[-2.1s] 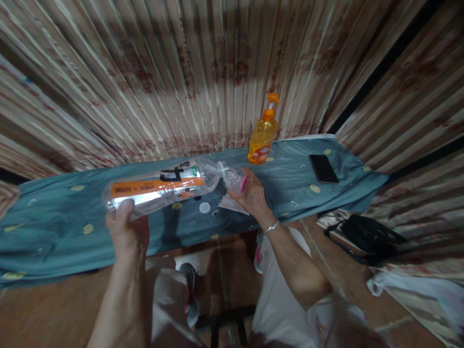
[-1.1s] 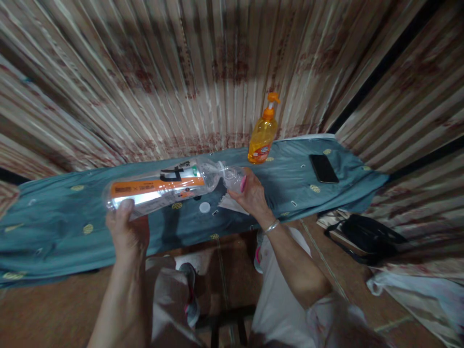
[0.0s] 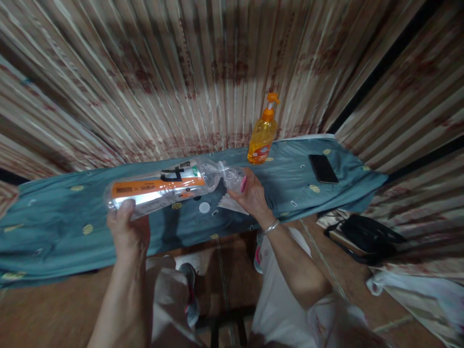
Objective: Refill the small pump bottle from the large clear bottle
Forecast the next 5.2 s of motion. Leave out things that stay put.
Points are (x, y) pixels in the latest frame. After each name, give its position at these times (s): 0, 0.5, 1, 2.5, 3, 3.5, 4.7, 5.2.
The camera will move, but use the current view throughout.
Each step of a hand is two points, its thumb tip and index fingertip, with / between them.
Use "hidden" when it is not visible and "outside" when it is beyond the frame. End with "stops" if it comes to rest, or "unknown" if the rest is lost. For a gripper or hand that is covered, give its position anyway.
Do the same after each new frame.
left hand: (139, 197)/(126, 180) (141, 196)/(126, 178) (142, 197)/(135, 183) (143, 197)/(126, 178) (142, 198)/(122, 177) (142, 198)/(122, 175) (142, 199)/(126, 177) (144, 198)/(130, 177)

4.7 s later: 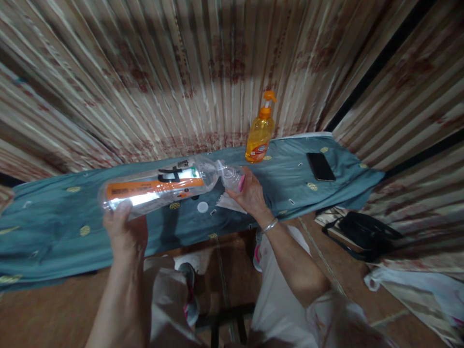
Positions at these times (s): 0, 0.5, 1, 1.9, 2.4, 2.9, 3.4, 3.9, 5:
left hand: (137, 199)/(121, 177) (139, 198)/(125, 177) (140, 198)/(129, 184) (140, 199)/(133, 187) (139, 199)/(130, 186) (138, 200)/(124, 181) (139, 200)/(122, 179) (138, 199)/(120, 178) (139, 199)/(115, 175)

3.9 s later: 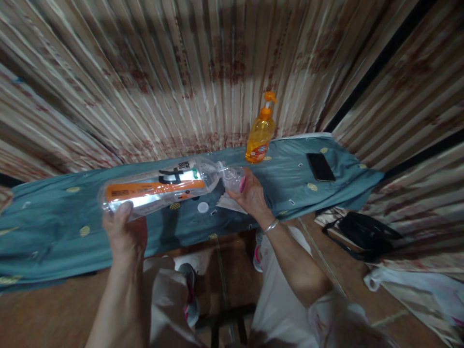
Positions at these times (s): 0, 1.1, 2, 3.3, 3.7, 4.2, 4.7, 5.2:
left hand: (139, 199)/(121, 179) (140, 200)/(115, 175) (139, 200)/(117, 175) (139, 200)/(118, 177) (140, 200)/(116, 175) (141, 200)/(120, 176) (141, 199)/(131, 185) (141, 199)/(131, 184)

